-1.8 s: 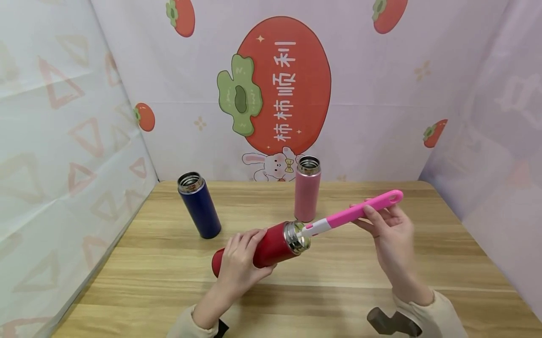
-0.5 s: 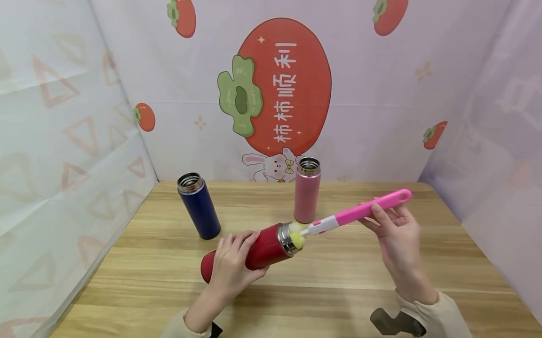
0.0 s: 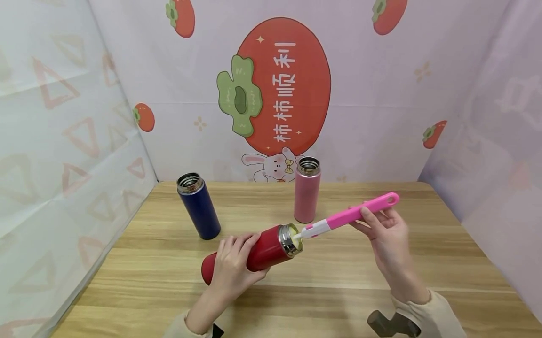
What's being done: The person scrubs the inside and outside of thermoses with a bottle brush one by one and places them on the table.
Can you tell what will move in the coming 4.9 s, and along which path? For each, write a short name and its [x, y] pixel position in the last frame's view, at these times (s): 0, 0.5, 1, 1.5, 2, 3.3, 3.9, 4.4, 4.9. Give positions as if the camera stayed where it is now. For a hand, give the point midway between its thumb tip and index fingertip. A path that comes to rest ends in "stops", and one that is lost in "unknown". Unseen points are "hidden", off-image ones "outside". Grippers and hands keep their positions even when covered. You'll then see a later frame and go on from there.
pink-handled sponge bottle brush: [317, 228] [305, 236] [305, 236] [321, 230] [333, 228] [304, 237] [306, 236] [310, 234] [320, 232]
right hand: [364, 207] [339, 224] [347, 219] [371, 209] [386, 206] [343, 224] [340, 225] [358, 214] [368, 209]

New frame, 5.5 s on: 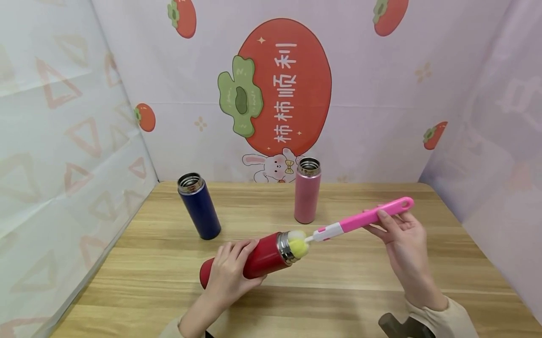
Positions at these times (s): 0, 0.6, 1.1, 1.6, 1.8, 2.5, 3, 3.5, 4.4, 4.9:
pink-handled sponge bottle brush: [330, 231] [340, 230] [348, 229] [368, 222] [372, 220] [357, 213] [354, 211] [357, 219] [363, 234] [363, 225]
right hand: [382, 212] [395, 211] [403, 210] [426, 206] [433, 205] [417, 197] [416, 198] [419, 203] [419, 209] [417, 203]

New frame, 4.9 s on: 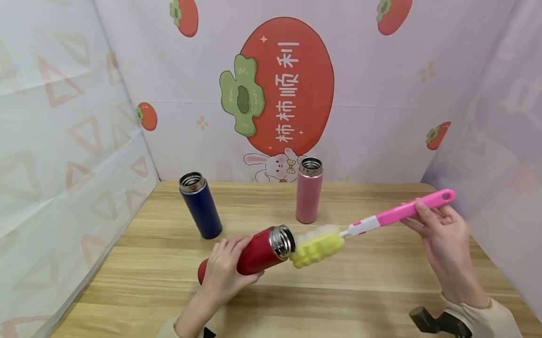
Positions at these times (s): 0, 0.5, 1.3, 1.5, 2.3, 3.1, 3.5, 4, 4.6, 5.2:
red thermos: [251, 254] [256, 258] [256, 260] [258, 260] [269, 254] [265, 246] [263, 239] [265, 240] [269, 254] [267, 258]
pink-handled sponge bottle brush: [366, 225] [363, 213] [372, 215] [370, 215] [350, 195] [340, 214] [336, 235] [334, 245] [341, 209] [348, 193]
left hand: [257, 256] [262, 260] [250, 234] [249, 230] [257, 222] [252, 212] [248, 209] [249, 211] [256, 220] [256, 224]
right hand: [420, 204] [422, 198] [430, 202] [427, 202] [402, 184] [383, 199] [374, 212] [368, 216] [383, 194] [399, 188]

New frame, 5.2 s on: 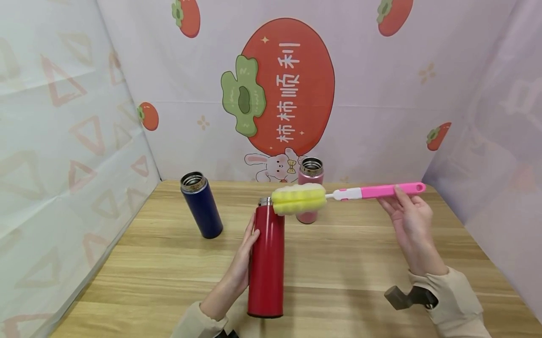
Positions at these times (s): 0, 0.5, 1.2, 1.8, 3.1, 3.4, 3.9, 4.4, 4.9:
red thermos: [268, 257] [267, 256] [272, 250] [269, 241] [271, 252] [270, 253] [267, 252] [267, 250] [275, 251]
pink-handled sponge bottle brush: [349, 193] [357, 194] [349, 204] [340, 227] [343, 206] [344, 198] [351, 194] [358, 194] [354, 179]
left hand: [257, 223] [261, 228] [261, 223] [256, 216] [261, 224] [260, 225] [256, 225] [258, 227] [264, 231]
right hand: [399, 188] [409, 188] [396, 193] [380, 205] [388, 191] [392, 187] [402, 183] [409, 171] [403, 154]

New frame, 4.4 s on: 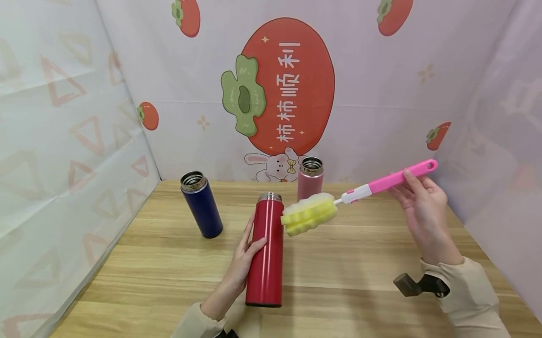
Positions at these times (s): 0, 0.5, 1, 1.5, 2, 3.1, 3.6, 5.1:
red thermos: [267, 250] [275, 250] [277, 250] [274, 241] [277, 241] [278, 251] [271, 250] [275, 244]
pink-handled sponge bottle brush: [358, 193] [354, 179] [347, 182] [342, 203] [336, 224] [344, 183] [354, 178] [348, 199]
right hand: [409, 171] [403, 153] [394, 154] [382, 171] [367, 186] [388, 159] [404, 158] [388, 173]

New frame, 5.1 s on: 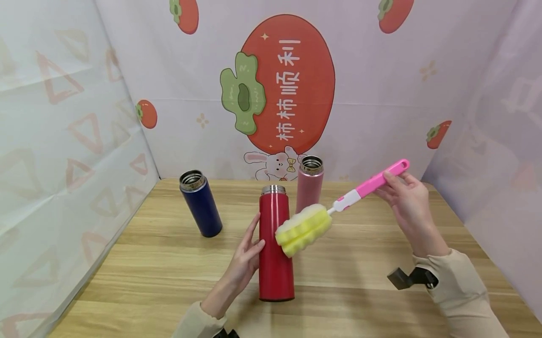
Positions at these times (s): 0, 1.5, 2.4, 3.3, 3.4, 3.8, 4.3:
red thermos: [274, 244] [272, 244] [266, 241] [246, 218] [244, 216] [241, 211] [241, 208]
pink-handled sponge bottle brush: [348, 199] [346, 194] [356, 185] [352, 215] [351, 218] [343, 226] [332, 227]
left hand: [262, 228] [260, 229] [253, 227] [229, 209] [227, 208] [222, 205] [221, 202]
right hand: [389, 173] [387, 169] [404, 168] [397, 192] [395, 195] [385, 200] [371, 205]

